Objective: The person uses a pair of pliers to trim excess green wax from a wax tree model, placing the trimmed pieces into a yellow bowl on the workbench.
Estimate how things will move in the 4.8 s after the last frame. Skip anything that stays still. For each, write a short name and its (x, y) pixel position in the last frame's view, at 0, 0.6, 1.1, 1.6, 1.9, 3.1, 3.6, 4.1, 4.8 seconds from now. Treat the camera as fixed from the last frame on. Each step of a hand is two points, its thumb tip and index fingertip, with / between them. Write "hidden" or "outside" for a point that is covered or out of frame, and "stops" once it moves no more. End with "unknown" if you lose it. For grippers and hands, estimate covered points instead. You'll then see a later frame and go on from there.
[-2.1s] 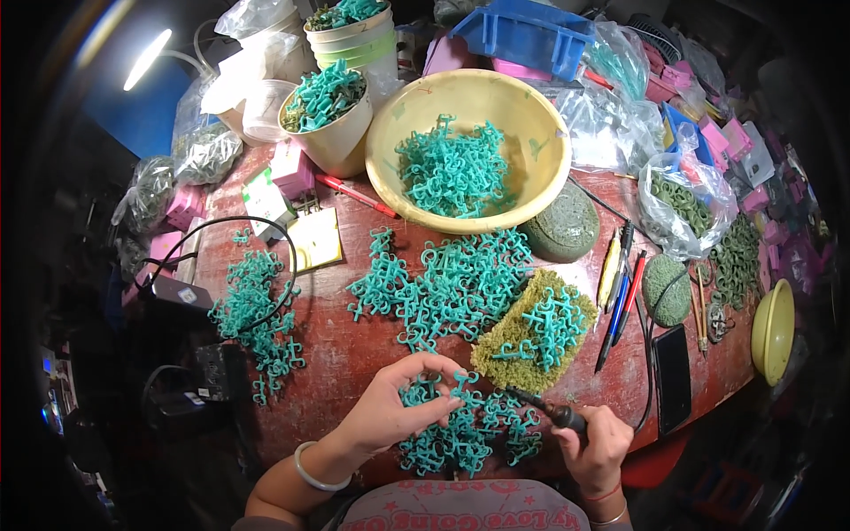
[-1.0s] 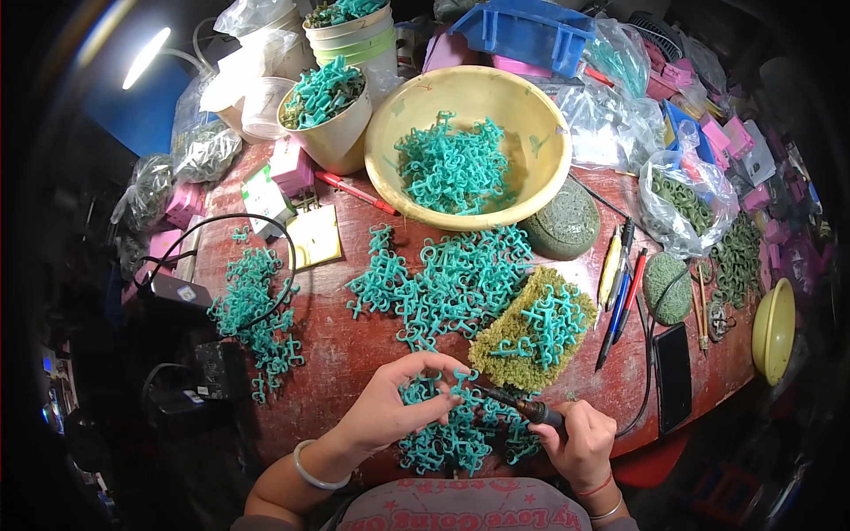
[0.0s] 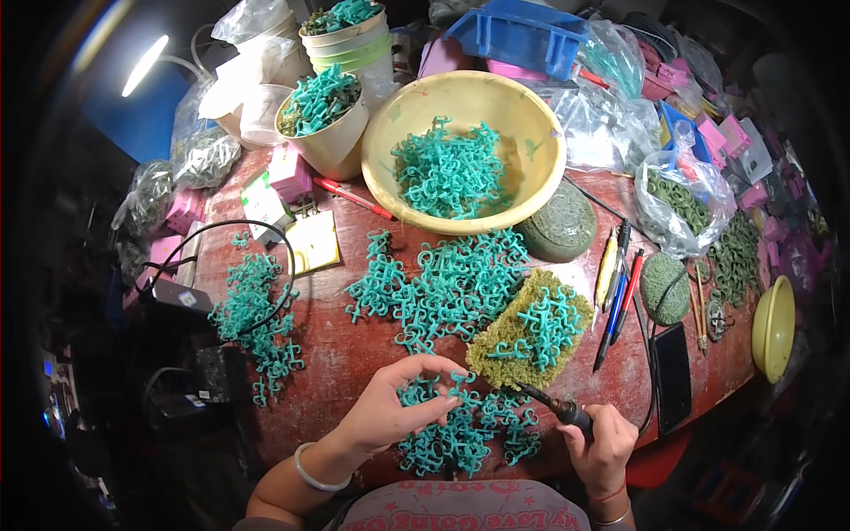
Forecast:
black soldering iron: (563, 409) (531, 412) (560, 407) (559, 403) (552, 415) (559, 401) stops
teal branched wax piece: (460, 385) (461, 385) (459, 388) (462, 382) (462, 382) (394, 372) hidden hidden (396, 381)
handful of teal wax pieces: (416, 392) (415, 392) (415, 392) (415, 389) (416, 389) (389, 374) (401, 380) (398, 381) (393, 383)
teal branched wax piece: hidden hidden hidden hidden hidden hidden hidden (418, 354) (447, 358)
left hand: (457, 403)/(464, 376) (457, 405)/(463, 376) (455, 403)/(463, 377) (454, 404)/(460, 369) (454, 404)/(460, 368) (422, 386)/(417, 368) (417, 366)/(424, 347) (419, 373)/(438, 353) (423, 380)/(417, 375)
right hand: (555, 424)/(585, 418) (525, 428)/(557, 420) (554, 424)/(584, 419) (556, 420)/(586, 417) (545, 431)/(575, 424) (553, 417)/(583, 415) stops

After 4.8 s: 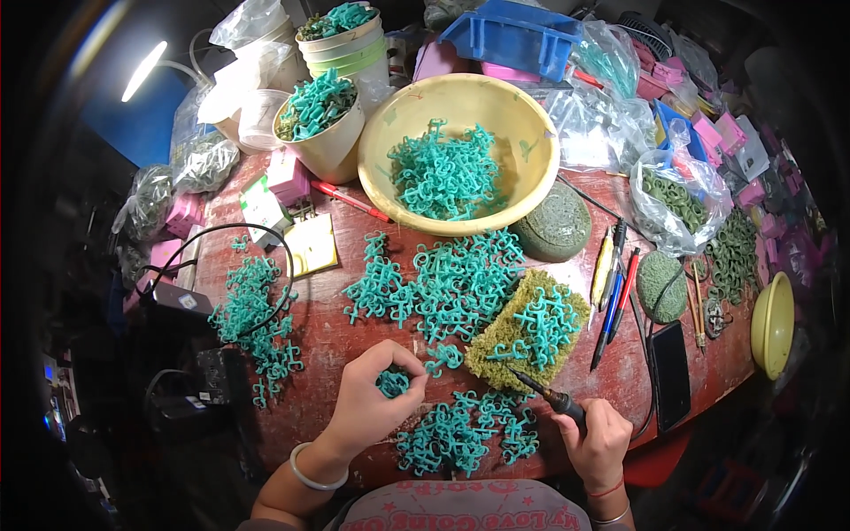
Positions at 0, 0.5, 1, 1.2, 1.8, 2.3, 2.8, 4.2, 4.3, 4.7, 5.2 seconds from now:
black soldering iron: (556, 400) (559, 399) (558, 400) (557, 400) (561, 400) (558, 399) (558, 399) (561, 400) (555, 397) (482, 387) (474, 383)
teal branched wax piece: (393, 382) (383, 380) (378, 366) (378, 369) (344, 351) hidden hidden hidden hidden hidden hidden
handful of teal wax pieces: (390, 384) (381, 381) (375, 367) (375, 370) (342, 352) (264, 331) (271, 338) hidden hidden hidden hidden
teal branched wax piece: (444, 358) (424, 337) (428, 340) (430, 343) (432, 359) (432, 359) (432, 359) (447, 372) (449, 377) (455, 403) (463, 405)
left hand: (420, 380)/(414, 376) (399, 361)/(400, 356) (406, 361)/(400, 355) (409, 365)/(402, 359) (375, 343)/(363, 341) (279, 317)/(268, 317) (416, 387)/(417, 380) (427, 399)/(443, 348) (424, 406)/(446, 356) (426, 419)/(454, 376) (428, 418)/(452, 372)
right hand: (554, 416)/(582, 411) (552, 415)/(581, 411) (551, 415)/(580, 411) (551, 415)/(580, 410) (552, 415)/(580, 410) (551, 414)/(579, 409) (550, 414)/(580, 410) (555, 415)/(578, 410) (538, 412)/(562, 405) (475, 411)/(495, 396) (474, 411)/(487, 393)

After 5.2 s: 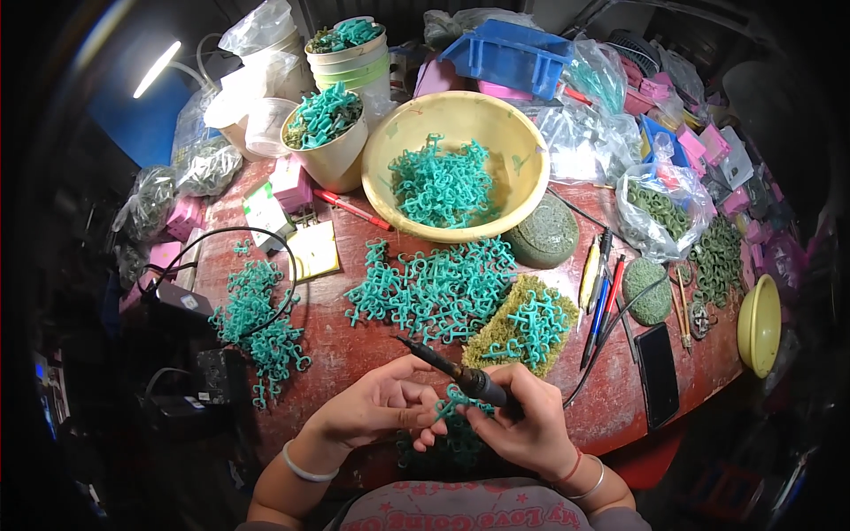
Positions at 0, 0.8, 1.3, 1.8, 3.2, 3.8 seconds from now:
black soldering iron: (471, 380) (538, 391) (550, 408) (515, 409) (552, 401) (523, 412)
teal branched wax piece: (461, 402) (441, 377) (450, 387) stops
left hand: (429, 414)/(449, 372) (436, 400)/(447, 360) (448, 405)/(458, 371) stops
right hand: (472, 407)/(484, 389) (528, 415)/(548, 401) (545, 421)/(569, 414) (510, 426)/(538, 413) (550, 417)/(576, 414) (520, 427)/(546, 418)

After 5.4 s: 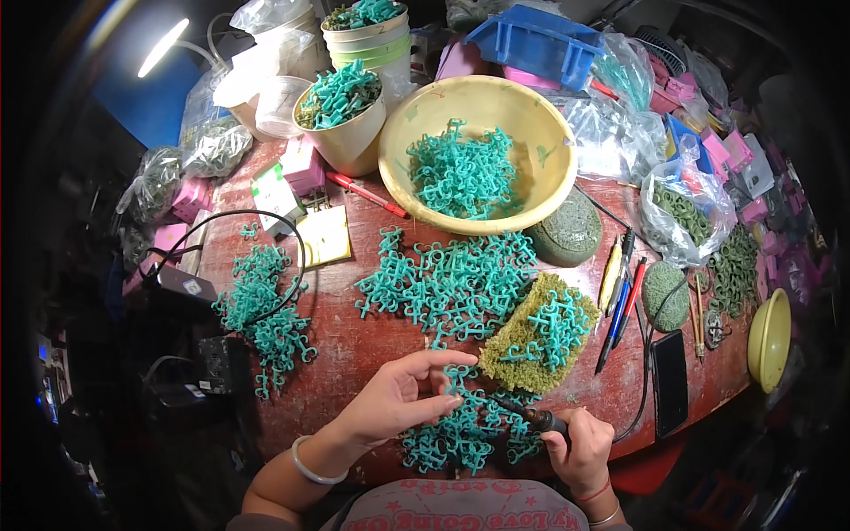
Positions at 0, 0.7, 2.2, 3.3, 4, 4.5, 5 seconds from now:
black soldering iron: hidden (566, 409) hidden (527, 422) (555, 422) (564, 408) (563, 410)
left hand: (458, 407)/(471, 362) (459, 407)/(469, 361) (456, 409)/(471, 364) (456, 411)/(474, 367) (453, 407)/(470, 372) (454, 405)/(463, 364) (463, 388)/(461, 366)

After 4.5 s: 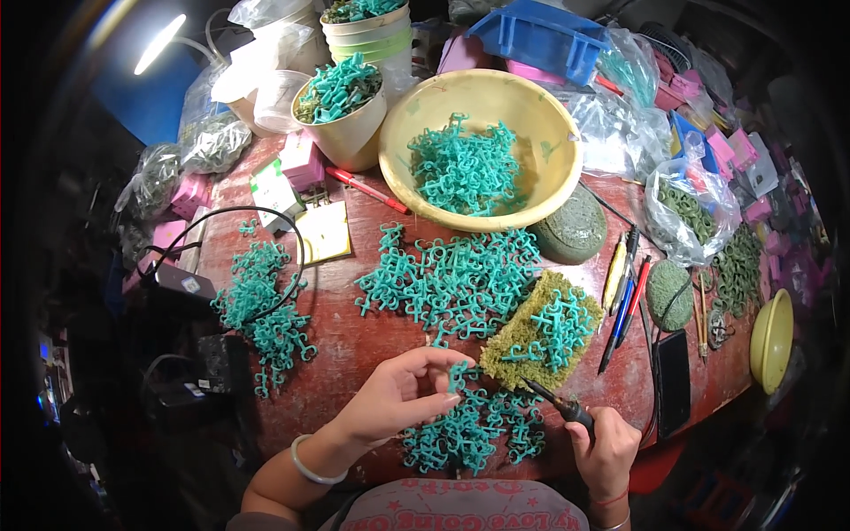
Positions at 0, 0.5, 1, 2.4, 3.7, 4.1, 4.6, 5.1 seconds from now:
black soldering iron: (567, 408) (567, 410) (570, 411) (567, 408) (548, 412) (541, 417) (533, 423) (564, 402)
teal branched wax piece: (461, 376) (465, 375) (424, 397) (416, 389) stops
teal branched wax piece: hidden hidden (457, 395) (458, 381) (460, 379) stops
left hand: (457, 404)/(466, 363) (465, 386)/(464, 365) (459, 406)/(449, 388) (463, 399)/(466, 386) (465, 401)/(470, 369) (467, 408)/(471, 371) (467, 411)/(474, 362) (467, 407)/(472, 361)
right hand: (566, 424)/(591, 420) (563, 423)/(585, 418) (566, 425)/(588, 420) (563, 423)/(587, 417) (544, 427)/(569, 420) unknown

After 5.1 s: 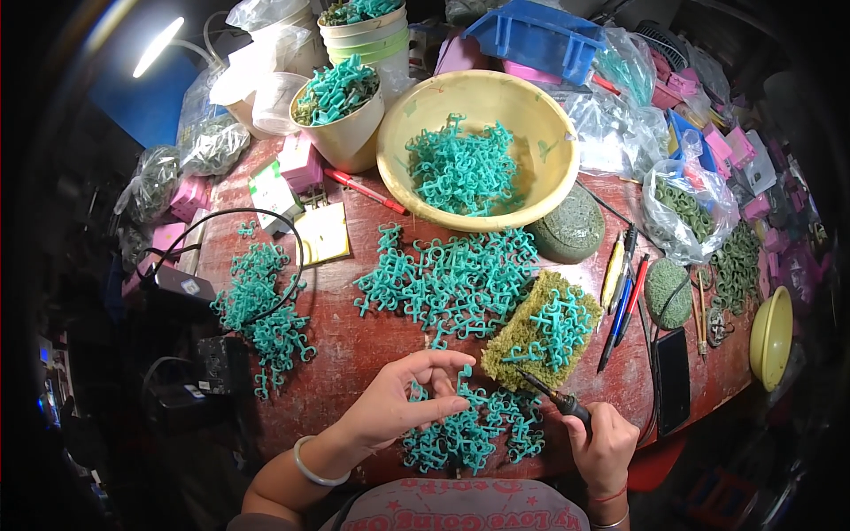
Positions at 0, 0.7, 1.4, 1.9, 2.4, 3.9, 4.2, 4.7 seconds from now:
black soldering iron: (563, 401) (536, 416) (532, 418) (527, 414) (524, 414) (526, 417) (552, 421) (561, 406)
right hand: (563, 418)/(588, 417) (531, 431)/(557, 423) (524, 432)/(551, 423) (519, 431)/(546, 419) (519, 430)/(546, 420) (520, 432)/(548, 424) (539, 438)/(565, 428) (560, 423)/(588, 419)

